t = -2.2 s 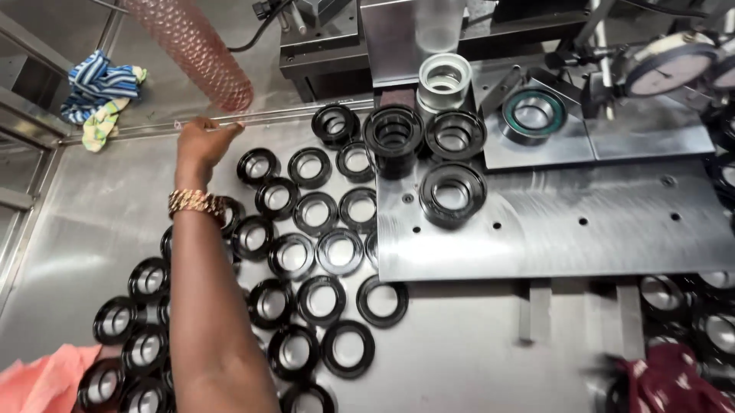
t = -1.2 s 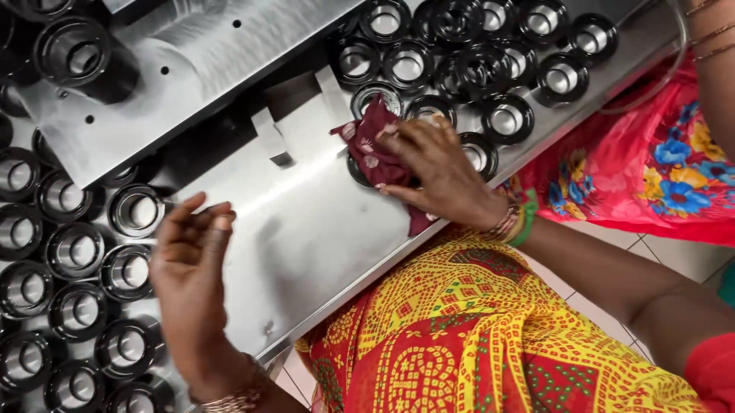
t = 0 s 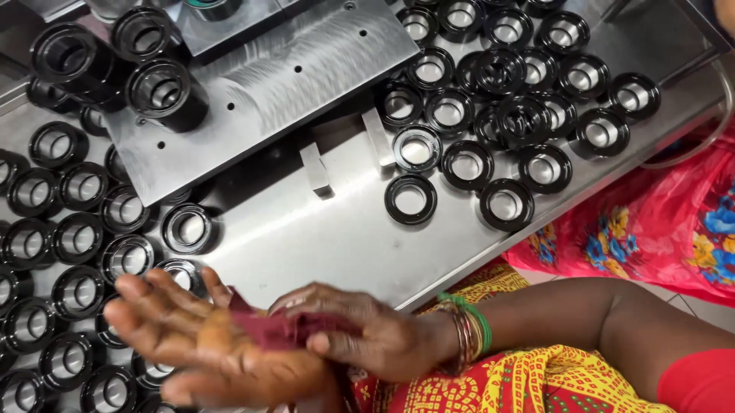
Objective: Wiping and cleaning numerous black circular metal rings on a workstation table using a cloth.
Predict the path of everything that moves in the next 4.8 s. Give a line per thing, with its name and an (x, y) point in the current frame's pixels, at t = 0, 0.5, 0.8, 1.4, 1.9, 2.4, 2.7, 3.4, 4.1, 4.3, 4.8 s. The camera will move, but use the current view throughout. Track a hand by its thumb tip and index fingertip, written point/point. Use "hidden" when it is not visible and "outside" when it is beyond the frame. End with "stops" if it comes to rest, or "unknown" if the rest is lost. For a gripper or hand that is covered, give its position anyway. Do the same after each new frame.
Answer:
maroon patterned cloth: (287, 327) (328, 29) (347, 60) stops
black metal ring: (410, 200) (410, 200) (424, 172) (364, 137) (347, 146) (224, 290) (192, 325) stops
black metal ring: (417, 149) (417, 149) (417, 149) (417, 149) (401, 140) (354, 203) (348, 150) (293, 231) (231, 258) (203, 268) (203, 268)
black metal ring: (467, 165) (467, 165) (467, 165) (467, 165) (467, 165) (467, 165) (467, 165) (394, 194) (352, 143) (344, 141) (285, 264)
black metal ring: (449, 111) (449, 111) (449, 111) (449, 111) (449, 111) (449, 111) (449, 111) (449, 111) (454, 99) (436, 135) (351, 189)
left hand: (196, 360)/(117, 306) (147, 336)/(137, 276) (156, 357)/(158, 319) (259, 232)/(259, 213) (369, 166)/(361, 155) (261, 295)/(240, 295) (326, 218)/(293, 196) (325, 250)/(309, 241) (311, 229)/(278, 216) (371, 179)/(342, 147) (320, 272)/(300, 270)
right hand: (315, 348)/(278, 321) (331, 24)/(342, 9) (414, 206)/(412, 171) (370, 169)/(362, 153) (418, 161)/(422, 135) (371, 231)/(365, 211) (359, 179)/(348, 161) (404, 222)/(384, 203) (443, 126)/(453, 98) (433, 156)/(439, 139) (355, 217)/(349, 195)

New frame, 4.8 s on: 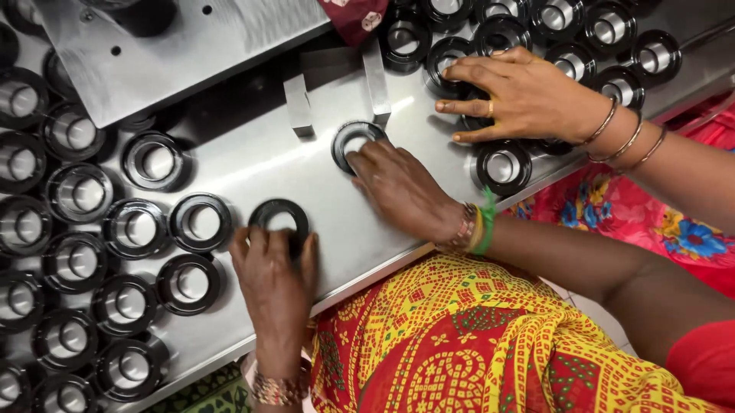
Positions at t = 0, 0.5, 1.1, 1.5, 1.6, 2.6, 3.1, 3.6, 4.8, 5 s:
maroon patterned cloth: (356, 16) outside (312, 182) (296, 217) (293, 221) (303, 219) (385, 126) (334, 198) (345, 208) (334, 200)
black metal ring: (279, 226) (290, 232) (279, 224) (311, 252) (306, 259) (300, 271) (283, 254) (283, 253) (275, 255) (275, 255)
black metal ring: (359, 147) (331, 128) (331, 128) (331, 128) (331, 128) (331, 128) (331, 128) (307, 177) (342, 241) (348, 229)
left hand: (315, 238)/(294, 235) (319, 247)/(297, 234) (296, 248)/(271, 223) (331, 278)/(312, 256) (331, 277)/(310, 256) (325, 270)/(311, 259) (315, 264)/(294, 259) (328, 243)/(295, 215) (359, 257)/(340, 228) (361, 263)/(346, 241)
right hand: (356, 182)/(352, 158) outside (318, 226)/(291, 192) (290, 244)/(268, 217) (299, 246)/(269, 216) (301, 236)/(302, 203) (370, 154)/(365, 130) (351, 197)/(330, 172) (331, 225)/(316, 182) (330, 229)/(322, 200)

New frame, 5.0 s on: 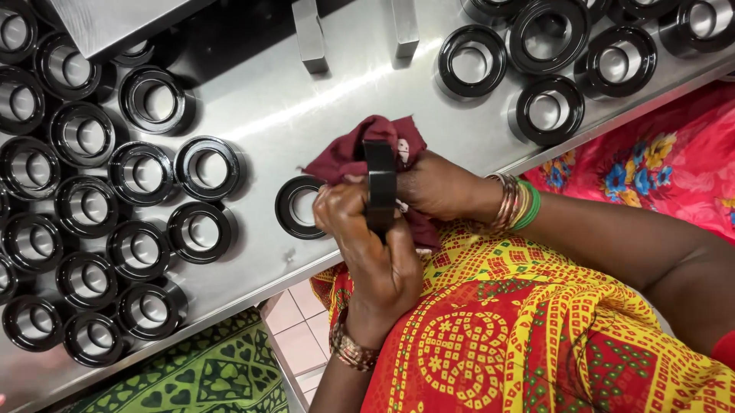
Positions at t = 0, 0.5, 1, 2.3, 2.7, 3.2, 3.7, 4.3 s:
maroon patterned cloth: (362, 155) (389, 159) (392, 170) (502, 85) (442, 104) (361, 149) (369, 154) (365, 190)
black metal ring: (208, 168) (208, 168) (208, 168) (208, 168) (208, 165) (345, 184) (356, 190) (342, 212)
black metal ring: (380, 184) (386, 187) (349, 177) (355, 153) stops
left hand: (393, 220)/(378, 196) (392, 222)/(386, 199) (344, 203)/(324, 169) (403, 172)/(364, 113) (247, 171)/(219, 169) (361, 216)/(320, 170) (371, 224)/(360, 196) (373, 220)/(359, 186)
right hand: (359, 184)/(350, 153) (374, 192)/(355, 146) (370, 196)/(360, 160) (454, 89)/(446, 99) (424, 119)/(428, 115) (329, 176)/(301, 127) (342, 195)/(326, 171) (358, 202)/(322, 146)

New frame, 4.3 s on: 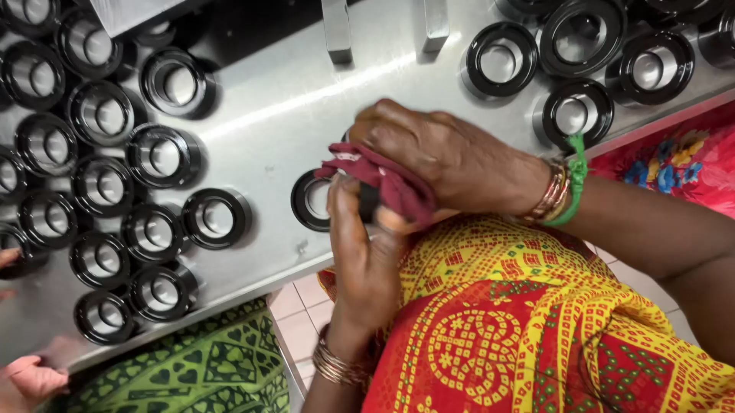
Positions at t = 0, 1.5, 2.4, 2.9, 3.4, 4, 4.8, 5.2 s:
maroon patterned cloth: (385, 181) (350, 180) (381, 163) (391, 168) (390, 193) (375, 205) (451, 122) (445, 112)
black metal ring: (215, 218) (337, 204) (363, 189) (372, 193) (342, 172) (347, 229) (259, 222) (274, 216)
black metal ring: (365, 201) (312, 133) stops
left hand: (392, 211)/(380, 176) (355, 233)/(328, 201) (381, 223)/(362, 193) (386, 225)/(370, 198) (362, 208)/(352, 179) (290, 196)/(345, 167) (296, 201)/(247, 182) (246, 175)/(201, 151)
right hand: (376, 193)/(345, 134) (321, 197)/(304, 163) (345, 200)/(327, 150) (363, 211)/(343, 169) (366, 194)/(353, 146) (381, 208)/(328, 148) (412, 134)/(418, 137) (418, 117)/(416, 123)

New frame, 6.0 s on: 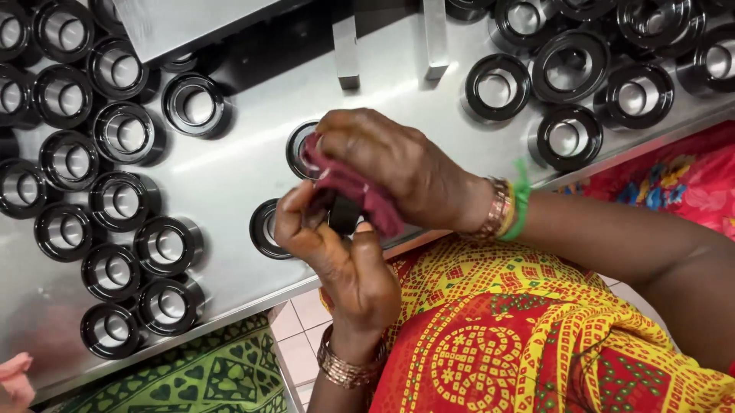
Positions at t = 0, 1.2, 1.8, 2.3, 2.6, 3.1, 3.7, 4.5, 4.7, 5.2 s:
maroon patterned cloth: (354, 189) (381, 181) (377, 195) (358, 212) (387, 194) (455, 119) (465, 95) (396, 185) (399, 178) (412, 157)
black metal ring: (342, 210) (372, 204) (327, 172) (345, 233) (368, 201) (246, 163) (277, 159) stops
black metal ring: (195, 104) (195, 104) (195, 104) (195, 104) (195, 104) (195, 104) (212, 94) (388, 190) (385, 193) (394, 179)
left hand: (365, 229)/(309, 179) (390, 226)/(356, 195) (314, 200)/(307, 156) (298, 194)/(354, 170) (377, 203)/(345, 163) (290, 155)/(225, 133) (238, 119)/(219, 112) (394, 217)/(367, 179) (391, 215)/(372, 182) (395, 215)/(384, 187)
right hand: (331, 185)/(318, 136) (357, 183)/(352, 134) (351, 209)/(344, 149) (375, 229)/(327, 155) (376, 227)/(362, 200) (433, 95)/(422, 101) (454, 105)/(446, 91) (373, 195)/(350, 140) (370, 191)/(353, 148) (384, 191)/(356, 136)

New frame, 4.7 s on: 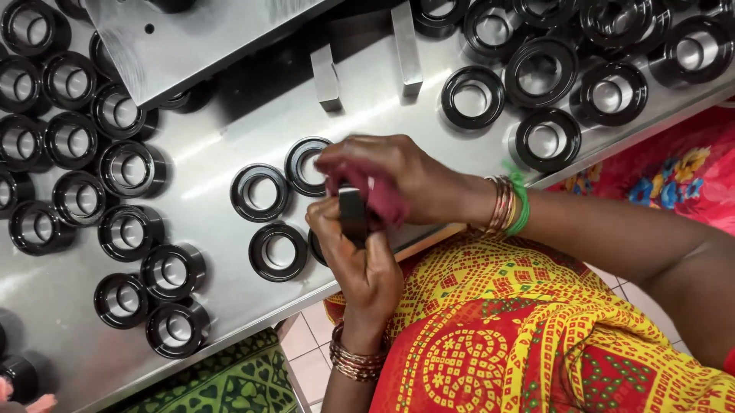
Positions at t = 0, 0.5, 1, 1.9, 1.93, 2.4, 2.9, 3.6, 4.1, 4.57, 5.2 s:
maroon patterned cloth: (373, 193) (383, 171) (390, 174) (391, 218) (398, 221) (348, 189) (447, 135) (427, 128) (315, 226) (374, 198) (376, 170)
black metal ring: (353, 213) (355, 202) (357, 204) (308, 204) (306, 205) (314, 209) (255, 128) (262, 116) stops
black metal ring: (172, 272) (172, 272) (172, 272) (172, 272) (172, 272) (172, 272) (172, 272) (141, 273) (285, 258) (326, 230) (339, 204)
left hand: (372, 229)/(350, 198) (374, 229)/(358, 204) (380, 233)/(365, 205) (256, 211)/(286, 171) (246, 210)/(281, 171) (307, 201)/(327, 167) (291, 114)/(229, 102) (212, 241)/(162, 250) (318, 242)/(298, 194) (359, 231)/(347, 205) (368, 232)/(354, 201)
right hand: (346, 208)/(323, 168) (360, 207)/(325, 156) (365, 213)/(324, 170) (366, 211)/(346, 158) (373, 217)/(347, 166) (343, 193)/(316, 158) (411, 150)/(404, 145) (407, 153)/(394, 128) (322, 206)/(274, 147) (348, 207)/(326, 170) (342, 203)/(331, 163)

